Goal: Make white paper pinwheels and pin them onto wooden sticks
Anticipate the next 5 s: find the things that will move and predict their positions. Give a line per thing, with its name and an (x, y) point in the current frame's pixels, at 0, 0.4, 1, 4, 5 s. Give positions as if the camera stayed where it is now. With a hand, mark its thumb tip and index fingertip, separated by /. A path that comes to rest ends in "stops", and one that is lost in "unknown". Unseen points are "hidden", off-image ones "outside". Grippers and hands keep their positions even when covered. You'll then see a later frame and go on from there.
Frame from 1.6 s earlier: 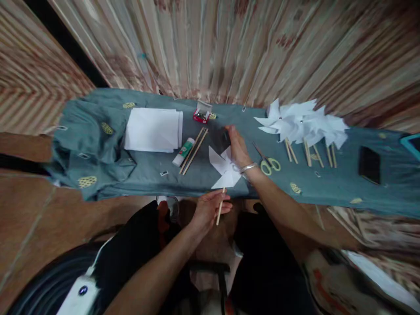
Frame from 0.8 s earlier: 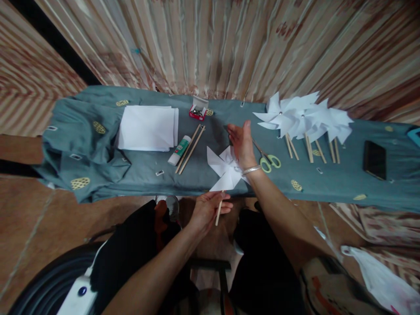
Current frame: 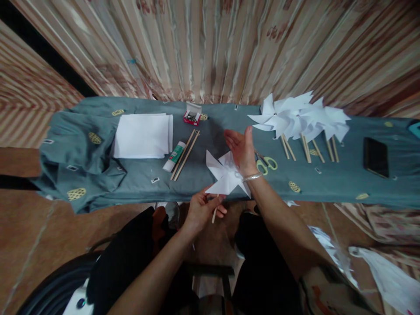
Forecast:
white paper pinwheel: (226, 173) (226, 173) (230, 168) (219, 159) (219, 158)
left hand: (229, 196)/(224, 189) (219, 186)/(217, 173) (235, 168)/(215, 140) (223, 155)/(214, 141) (224, 154)/(214, 145)

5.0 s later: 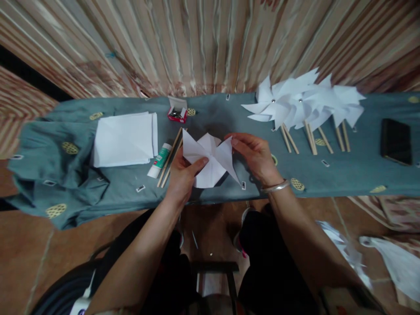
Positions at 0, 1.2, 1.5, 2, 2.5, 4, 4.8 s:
white paper pinwheel: (211, 158) (201, 157) (201, 158) (199, 156) (206, 158) (209, 158) (198, 154)
left hand: (210, 157)/(200, 146) (208, 156)/(197, 142) (207, 156)/(197, 143) (204, 156)/(195, 146) (208, 159)/(196, 146) (210, 159)/(199, 147) (199, 155)/(188, 145)
right hand: (231, 141)/(227, 139) (213, 158)/(204, 155) (212, 159)/(203, 156) (210, 161)/(206, 149) (215, 156)/(216, 138) (210, 158)/(214, 142) (198, 153)/(204, 139)

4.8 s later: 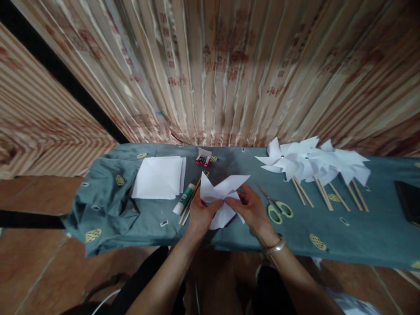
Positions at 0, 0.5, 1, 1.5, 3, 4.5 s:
white paper pinwheel: (223, 199) (183, 181) (164, 179) (163, 179) (167, 180) (214, 186)
left hand: (224, 199)/(214, 188) (184, 181)/(172, 172) (163, 181)/(151, 171) (162, 181)/(150, 172) (167, 181)/(154, 171) (216, 188)/(205, 177)
right hand: (224, 198)/(228, 185) (227, 175)/(224, 172) (201, 159)/(202, 157) (201, 158)/(201, 157) (203, 156)/(202, 158) (255, 202)/(251, 201)

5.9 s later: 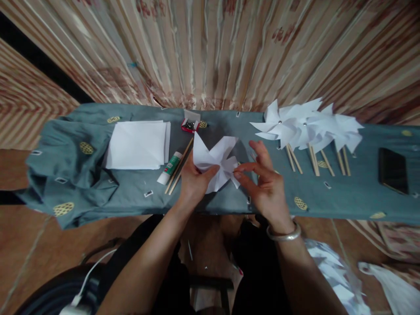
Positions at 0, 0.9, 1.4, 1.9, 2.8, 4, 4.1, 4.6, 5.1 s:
metal thumbtack: (233, 171) (223, 173) (224, 173) (223, 174) (224, 173) (228, 174) (226, 175) stops
left hand: (219, 166)/(207, 151) (222, 170)/(212, 156) (225, 172)/(213, 151) stops
right hand: (237, 173)/(236, 173) (227, 175)/(225, 175) (226, 175)/(226, 177) (227, 175)/(226, 175) (226, 175)/(227, 176) stops

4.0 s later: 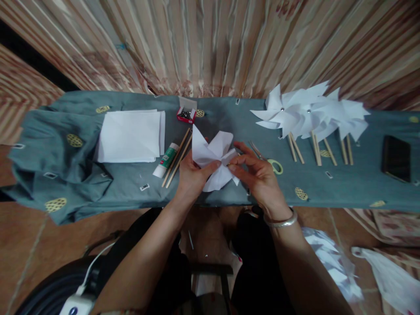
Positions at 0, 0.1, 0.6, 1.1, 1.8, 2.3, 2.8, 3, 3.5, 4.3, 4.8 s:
right hand: (228, 166)/(228, 168) (227, 167)/(227, 169) (225, 168)/(225, 168) (225, 168)/(226, 170) (224, 166)/(225, 167) (226, 168)/(237, 140) (225, 167)/(232, 149) (225, 167)/(231, 151) (225, 166)/(230, 151) (225, 167)/(229, 153) (223, 166)/(229, 155)

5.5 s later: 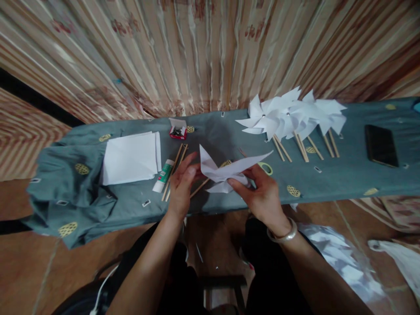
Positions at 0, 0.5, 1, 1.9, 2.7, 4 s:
white paper pinwheel: (226, 175) (231, 201) (234, 192) (237, 204) (230, 189) (226, 178)
wooden stick: (203, 184) (212, 175) (217, 173) (225, 187) (231, 180) (191, 167)
left hand: (197, 167)/(199, 156) (217, 175)/(219, 171) (218, 174)/(221, 174) (222, 195)/(225, 193) (221, 193)/(218, 201) (192, 167)/(197, 164)
right hand: (229, 181)/(232, 169) (240, 201)/(235, 189) (247, 195)/(247, 176) (252, 192)/(243, 179) (240, 188)/(244, 171) (229, 181)/(231, 171)

